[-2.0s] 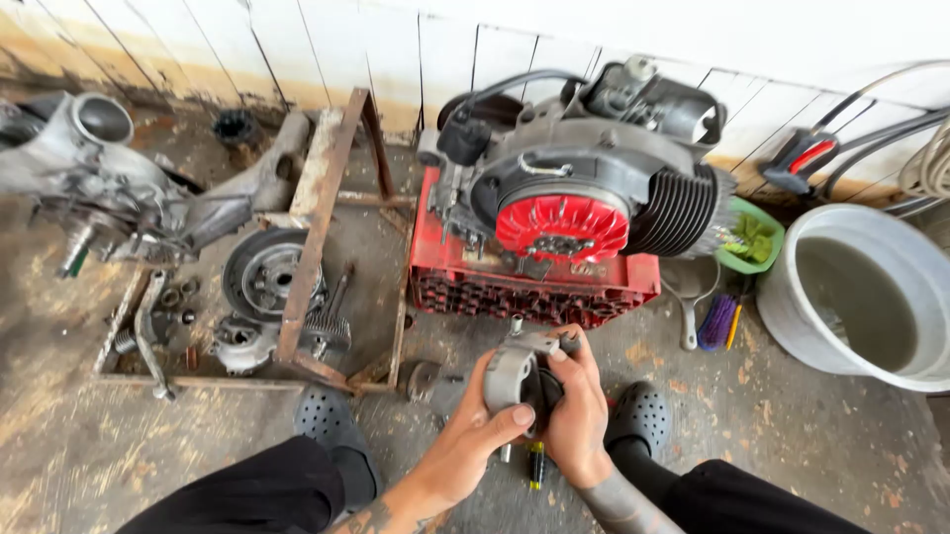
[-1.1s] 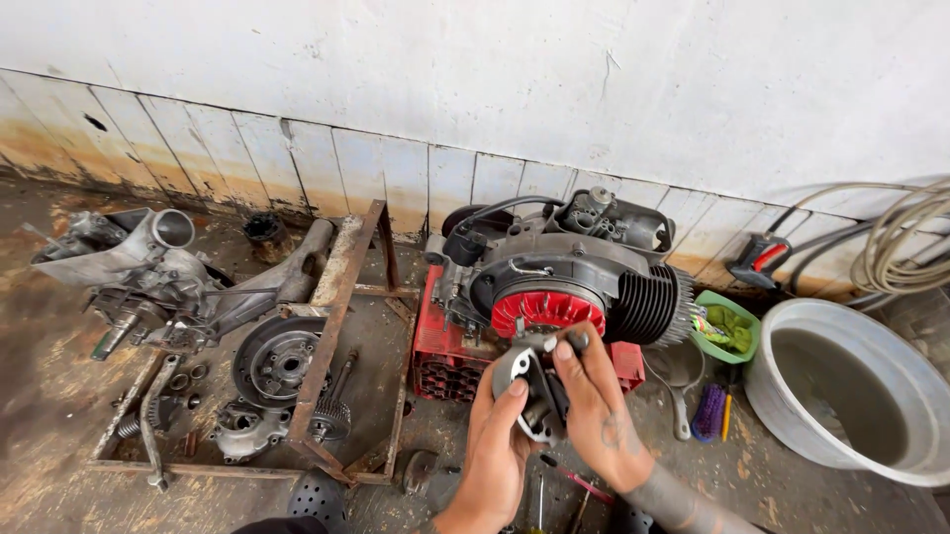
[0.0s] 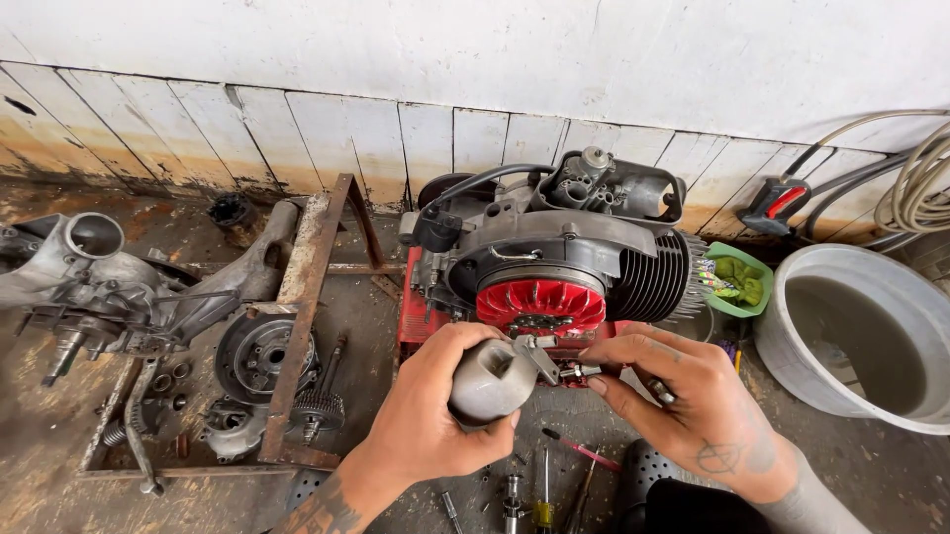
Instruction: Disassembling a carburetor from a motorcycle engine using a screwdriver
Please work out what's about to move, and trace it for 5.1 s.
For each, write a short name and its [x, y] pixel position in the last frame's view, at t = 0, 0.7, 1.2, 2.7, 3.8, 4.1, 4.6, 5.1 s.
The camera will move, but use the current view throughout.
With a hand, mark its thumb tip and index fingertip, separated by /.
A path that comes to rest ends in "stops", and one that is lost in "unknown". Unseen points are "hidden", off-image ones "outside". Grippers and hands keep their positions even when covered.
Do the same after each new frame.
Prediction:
grey metal gear selector housing: [500, 377] [503, 389] [506, 394] [523, 433] [522, 403] [509, 393] [520, 461] [523, 465]
steel open-end wrench: [638, 380] [632, 393] [628, 394] [608, 393] [612, 394] [614, 394] hidden hidden
left hand: [508, 416]/[500, 345] [509, 427]/[508, 355] [513, 429]/[511, 356] [555, 439]/[537, 397] [541, 427]/[516, 383] [535, 417]/[513, 376] [546, 443]/[542, 412] [550, 448]/[546, 417]
right hand: [605, 394]/[590, 361] [601, 407]/[584, 373] [588, 402]/[586, 380] [604, 400]/[582, 381] [608, 425]/[576, 372] [618, 406]/[589, 373] [583, 400]/[580, 383] [579, 402]/[577, 385]

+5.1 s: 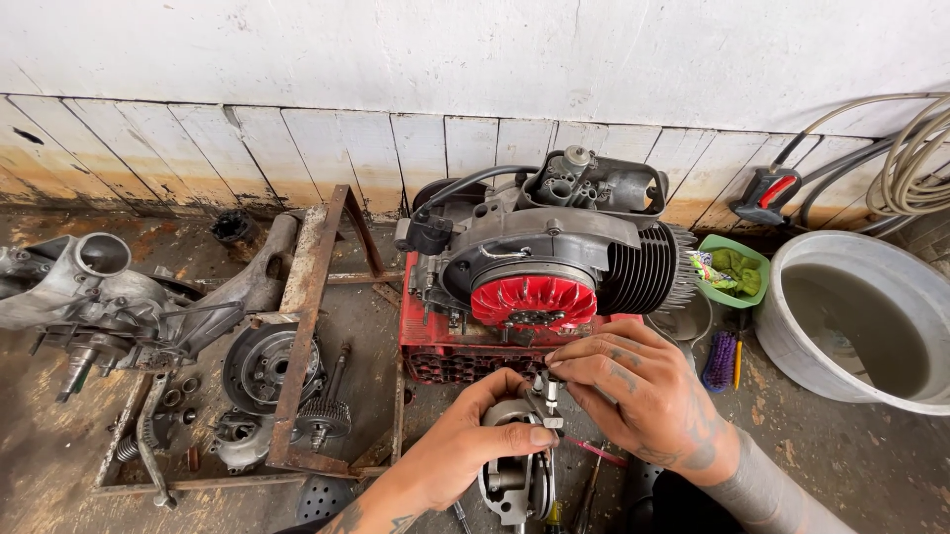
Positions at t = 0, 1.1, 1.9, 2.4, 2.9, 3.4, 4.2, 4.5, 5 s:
grey metal gear selector housing: [517, 454] [504, 385] [495, 389] [483, 380] [505, 413] [508, 419] [477, 378] [488, 401] [503, 424]
steel open-end wrench: hidden [608, 421] [540, 459] [573, 380] hidden hidden [534, 468] [580, 372] [577, 416]
left hand: [542, 436]/[539, 407] [518, 401]/[490, 362] [501, 411]/[488, 358] [498, 386]/[477, 352] [507, 424]/[508, 379] [510, 433]/[510, 387] [486, 383]/[473, 350] [494, 409]/[488, 374] [502, 436]/[502, 398]
right hand: [567, 390]/[564, 373] [559, 401]/[541, 366] [553, 415]/[533, 368] [565, 398]/[545, 384] [587, 415]/[550, 402] [586, 418]/[554, 415] [535, 432]/[527, 425] [563, 394]/[547, 382] [573, 431]/[554, 426]

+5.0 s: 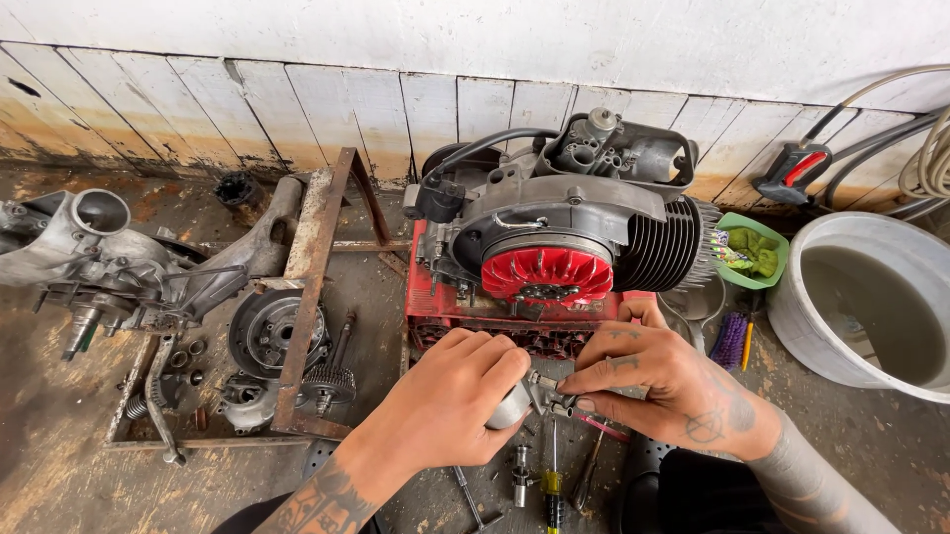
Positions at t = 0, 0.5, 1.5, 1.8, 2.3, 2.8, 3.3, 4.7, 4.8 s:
grey metal gear selector housing: [515, 400] [519, 400] [507, 383] [514, 394] [516, 414] [510, 403] [494, 376] [521, 432] [520, 427]
steel open-end wrench: [594, 395] [587, 397] [594, 351] [588, 385] [585, 391] [581, 397] [555, 452] hidden hidden
left hand: [514, 412]/[516, 373] [519, 412]/[521, 370] [512, 387]/[507, 351] [513, 402]/[513, 363] [514, 424]/[515, 384] [513, 410]/[511, 371] [499, 384]/[492, 347] [518, 451]/[525, 401] [520, 438]/[517, 395]
right hand: [588, 409]/[569, 404] [585, 413]/[576, 408] [582, 376]/[568, 356] [598, 401]/[569, 386] [594, 425]/[573, 417] [583, 410]/[561, 394] [564, 389]/[556, 374] [597, 450]/[571, 449] [603, 439]/[567, 433]

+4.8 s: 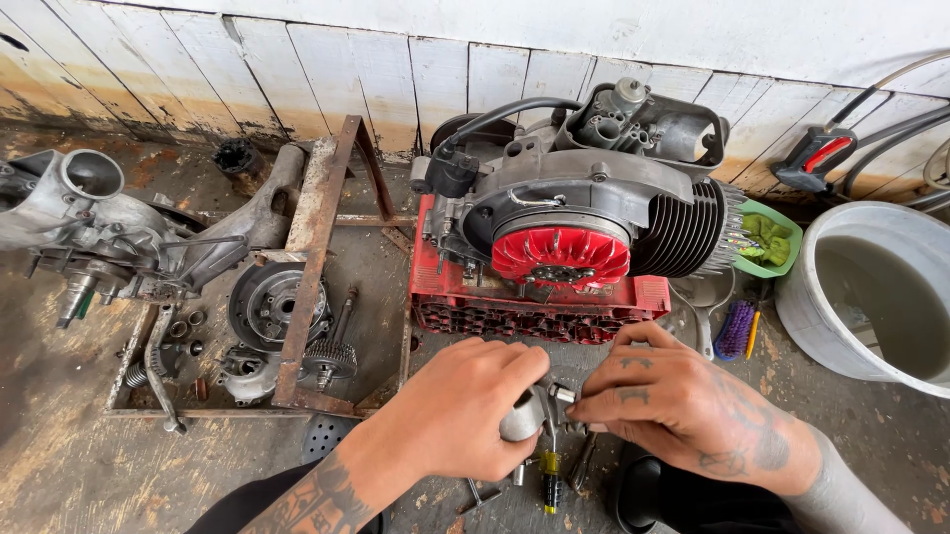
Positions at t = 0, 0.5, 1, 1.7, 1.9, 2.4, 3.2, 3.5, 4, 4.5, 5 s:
grey metal gear selector housing: [527, 414] [511, 373] [500, 355] [520, 406] [524, 419] [508, 365] [524, 388] [525, 391] [512, 366] [532, 402] [535, 416]
steel open-end wrench: hidden [595, 423] [570, 447] [640, 372] [641, 379] [631, 360] [621, 382] [616, 385] [634, 427] [637, 391] [634, 381]
left hand: [526, 424]/[525, 381] [522, 382]/[510, 340] [507, 368]/[495, 326] [524, 427]/[517, 380] [525, 449]/[527, 392] [525, 389]/[506, 342] [537, 419]/[524, 365] [539, 422]/[527, 371] [523, 379]/[508, 334] [542, 431]/[533, 380] [543, 448]/[539, 389]
right hand: [614, 428]/[577, 422] [586, 384]/[573, 362] [574, 425]/[571, 403] [641, 408]/[588, 366] [655, 417]/[586, 389] [630, 383]/[614, 343] [619, 400]/[596, 378] [617, 404]/[594, 381] [607, 422]/[597, 390] [615, 398]/[590, 378] [619, 413]/[595, 402]

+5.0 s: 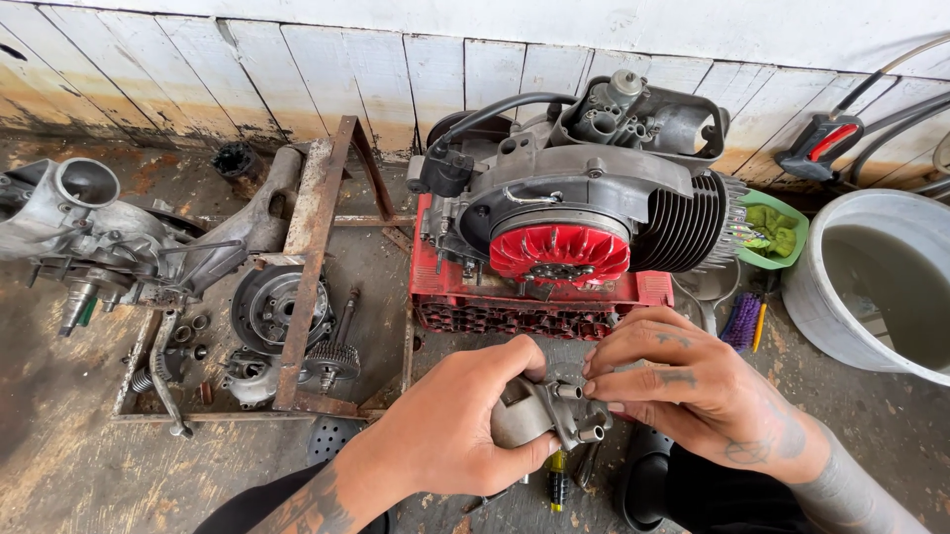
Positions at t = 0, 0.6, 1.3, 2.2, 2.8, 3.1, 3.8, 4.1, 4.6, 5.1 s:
grey metal gear selector housing: [531, 414] [518, 392] [514, 383] [525, 400] [521, 382] [508, 365] [535, 404] [530, 397] [515, 375] [529, 400]
steel open-end wrench: [631, 377] [618, 397] [630, 391] [624, 405] [632, 441] [648, 377] [633, 393] [644, 399] [635, 401] [633, 396]
left hand: [540, 447]/[534, 387] [527, 410]/[518, 366] [526, 406]/[511, 361] [535, 419]/[523, 374] [531, 388]/[519, 349] [521, 389]/[505, 343] [545, 435]/[532, 386] [543, 427]/[530, 380] [523, 391]/[510, 346] [537, 433]/[529, 379]
right hand: [617, 410]/[591, 399] [616, 410]/[594, 385] [630, 398]/[602, 375] [625, 412]/[597, 392] [604, 434]/[598, 402] [626, 391]/[610, 363] [612, 408]/[591, 393] [620, 418]/[600, 396] [620, 426]/[605, 389] [610, 404]/[584, 388]

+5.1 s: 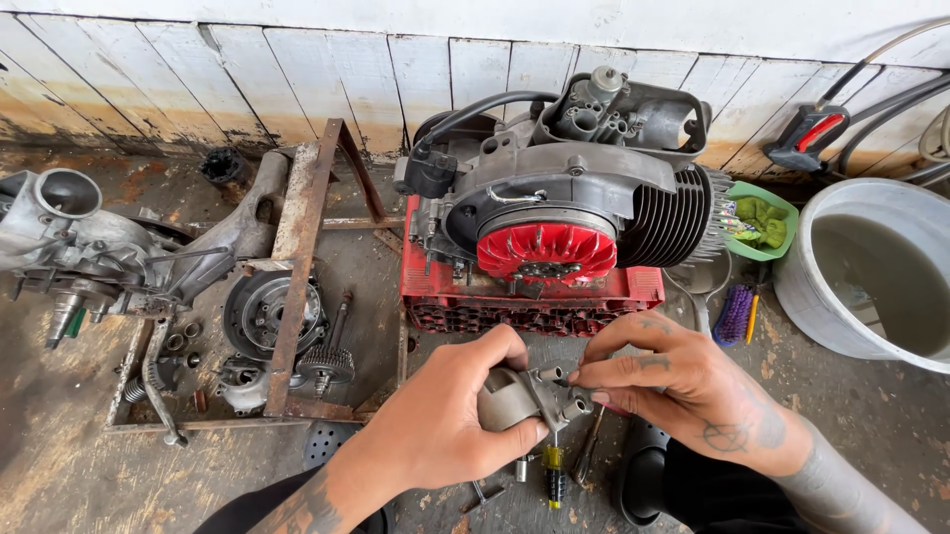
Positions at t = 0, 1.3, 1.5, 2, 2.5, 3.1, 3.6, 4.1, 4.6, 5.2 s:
grey metal gear selector housing: [520, 400] [506, 382] [512, 389] [510, 382] [500, 370] [515, 395] [502, 377] [498, 368] [515, 397] [500, 378]
steel open-end wrench: [623, 393] [616, 375] [616, 380] [622, 384] [625, 370] [616, 390] [605, 387] [617, 376] [606, 385] [599, 420]
left hand: [528, 433]/[519, 379] [521, 413]/[508, 366] [525, 419]/[512, 375] [523, 414]/[510, 367] [511, 395]/[493, 351] [527, 430]/[518, 382] [514, 398]/[498, 352] [509, 393]/[492, 354] [525, 430]/[515, 381] [511, 402]/[492, 361]
right hand: [602, 401]/[575, 386] [610, 386]/[581, 370] [602, 389]/[575, 374] [605, 400]/[578, 376] [612, 391]/[591, 357] [598, 403]/[573, 385] [593, 405]/[572, 376] [608, 396]/[583, 364] [601, 400]/[572, 388] [586, 437]/[575, 402]

